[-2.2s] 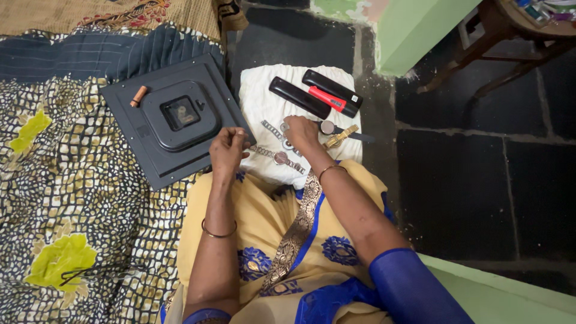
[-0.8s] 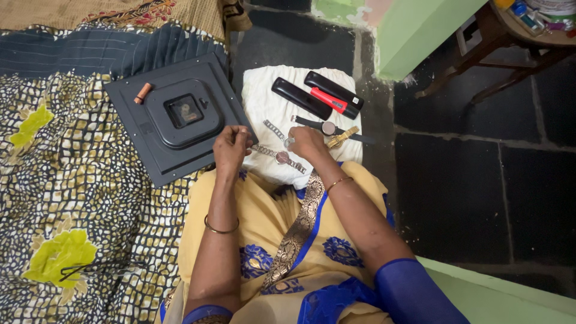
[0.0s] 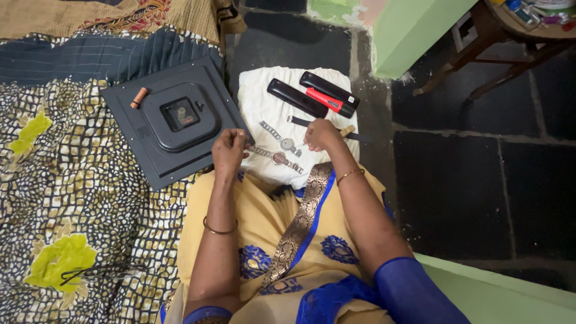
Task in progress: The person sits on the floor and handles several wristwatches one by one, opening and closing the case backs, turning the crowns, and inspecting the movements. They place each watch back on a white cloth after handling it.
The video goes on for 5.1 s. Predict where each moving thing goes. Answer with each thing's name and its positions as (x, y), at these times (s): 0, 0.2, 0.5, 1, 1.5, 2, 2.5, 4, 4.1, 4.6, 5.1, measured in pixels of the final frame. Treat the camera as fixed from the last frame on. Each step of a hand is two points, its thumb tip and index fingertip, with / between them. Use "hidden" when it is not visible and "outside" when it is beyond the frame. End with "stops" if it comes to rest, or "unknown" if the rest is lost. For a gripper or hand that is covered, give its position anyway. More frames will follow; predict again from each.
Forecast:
metal-link watch with pinkish dial: (279, 157) (279, 157) (279, 157) (279, 157) (268, 156) (271, 154) (279, 151) (269, 137) (268, 136) (265, 132) (267, 131)
left hand: (241, 131)/(244, 134) (241, 132)/(244, 134) (242, 132)/(244, 134) (244, 133)/(246, 135) (243, 133)/(245, 136) (248, 138)/(253, 143) (273, 154)/(268, 137) (256, 134)/(264, 138) (256, 134)/(264, 137) (252, 131)/(263, 129) (256, 132)/(261, 121)
right hand: (307, 138)/(306, 142) (311, 141)/(309, 143) (313, 139)/(309, 142) (278, 162)/(279, 157) (279, 162)/(275, 160) (278, 163)/(282, 153) (279, 143)/(279, 139) (261, 146)/(262, 131) (261, 145)/(262, 130) (271, 139)/(264, 122) (271, 138)/(268, 124)

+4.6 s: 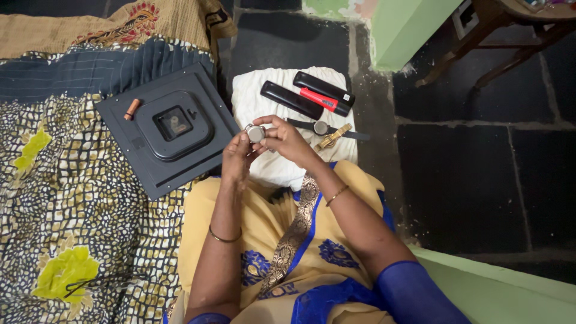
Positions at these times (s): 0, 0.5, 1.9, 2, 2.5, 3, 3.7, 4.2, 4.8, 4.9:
metal-link watch with pinkish dial: (256, 134) (257, 133) (257, 135) (258, 136) (264, 140) (264, 142) (263, 140) (264, 142) (269, 146) (269, 147)
left hand: (244, 133)/(256, 130) (247, 134)/(253, 123) (269, 148)/(264, 136) (271, 149)/(267, 137) (275, 155)/(269, 141) (272, 156)/(266, 145) (266, 149)/(260, 135) (270, 153)/(265, 139) (273, 154)/(271, 139) (273, 154)/(269, 141)
right hand: (263, 141)/(255, 123) (263, 140)/(259, 125) (271, 140)/(267, 134) (272, 141)/(267, 134) (275, 149)/(271, 139) (274, 151)/(271, 142) (273, 145)/(269, 139) (272, 147)/(268, 141) (273, 149)/(271, 145) (273, 149)/(271, 144)

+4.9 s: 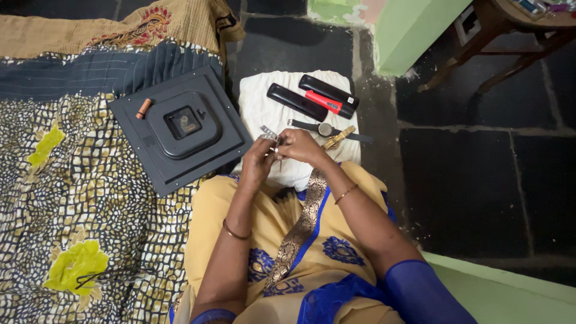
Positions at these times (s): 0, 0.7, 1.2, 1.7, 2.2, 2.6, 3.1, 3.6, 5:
metal-link watch with pinkish dial: (275, 147) (271, 138) (267, 142) (273, 151) (274, 158) (278, 160) stops
round silver watch case back: (325, 130) (325, 130) (325, 130) (325, 130) (325, 130) (325, 130) hidden hidden (333, 117)
left hand: (279, 154)/(276, 141) (266, 143)/(263, 129) (245, 131)/(256, 137) (265, 143)/(263, 146) (257, 150)/(258, 147) (254, 156)/(252, 150) (255, 147)/(253, 147) (260, 146)/(256, 146) (262, 146)/(260, 145)
right hand: (279, 150)/(277, 145) (277, 149)/(273, 136) (282, 147)/(280, 142) (288, 149)/(286, 149) (295, 164)/(290, 162) (300, 161)/(292, 164) (323, 125)/(321, 127) (325, 140)/(331, 124) (338, 116)/(336, 116)

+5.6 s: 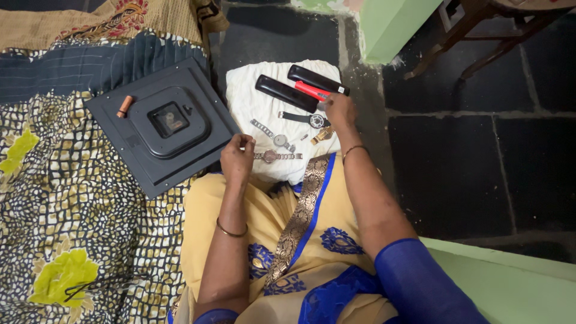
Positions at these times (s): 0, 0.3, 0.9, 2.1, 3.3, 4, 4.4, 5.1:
black-strap wristwatch: (316, 121) (316, 121) (316, 121) (316, 119) (313, 106) (304, 94) (286, 101) (250, 126)
round silver watch case back: (322, 105) (311, 104) (266, 146) (259, 147) (260, 149) (262, 144) (268, 142) (257, 141)
left hand: (251, 141)/(248, 140) (258, 140)/(257, 140) (262, 140)/(268, 136) (256, 142)/(258, 136) (257, 141)/(261, 136) (256, 131)/(268, 132) (253, 129)/(274, 126) (241, 128)/(255, 124)
right hand: (328, 105)/(327, 101) (314, 102)/(315, 96) (275, 137)/(273, 132) (321, 128)/(321, 111) (311, 116)/(317, 100) (300, 105)/(306, 87) (282, 112)/(289, 91) (254, 136)/(256, 118)

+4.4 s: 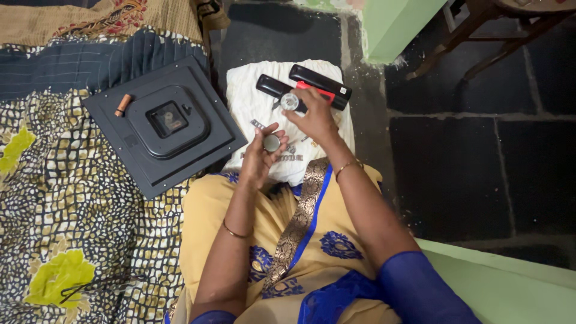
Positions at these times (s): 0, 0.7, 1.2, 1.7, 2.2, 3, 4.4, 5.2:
black-strap wristwatch: (290, 102) (255, 127) (257, 132) (261, 133) stops
round silver watch case back: (271, 143) (260, 142) (259, 145) hidden hidden hidden hidden hidden
left hand: (255, 129)/(277, 126) (243, 128)/(258, 124) (244, 127)/(263, 122) (250, 128)/(265, 118) (253, 132)/(263, 120) (254, 131)/(262, 120) (257, 133)/(264, 121) (258, 135)/(266, 124)
right hand: (285, 112)/(292, 92) (257, 137)/(259, 118) (269, 126)/(265, 119) (262, 129)/(263, 125) stops

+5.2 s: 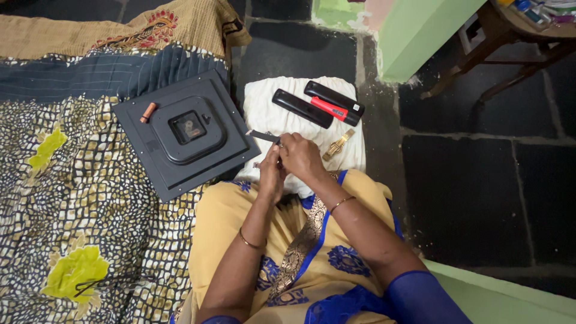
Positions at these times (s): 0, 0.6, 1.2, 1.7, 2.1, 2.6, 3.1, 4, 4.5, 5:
black-strap wristwatch: (281, 147) (277, 148) (281, 149) (286, 146) (286, 147) (291, 147) (287, 150) (280, 148) (258, 141) (268, 147)
left hand: (275, 148)/(283, 138) (265, 144)/(281, 137) (270, 143)/(287, 148) (279, 147)/(282, 143) (279, 147)/(286, 144) (287, 151)/(288, 143) (280, 147)/(288, 148) (268, 145)/(282, 145) (244, 143)/(257, 137) (256, 139)/(257, 146)
right hand: (281, 146)/(283, 140) (311, 132)/(312, 129) (289, 147)/(289, 149) (289, 150)/(287, 150) (290, 151)/(288, 151) (289, 152)/(288, 152) (294, 152)/(289, 150) (294, 142)/(293, 147) (280, 169)/(284, 173) (298, 165)/(300, 169)

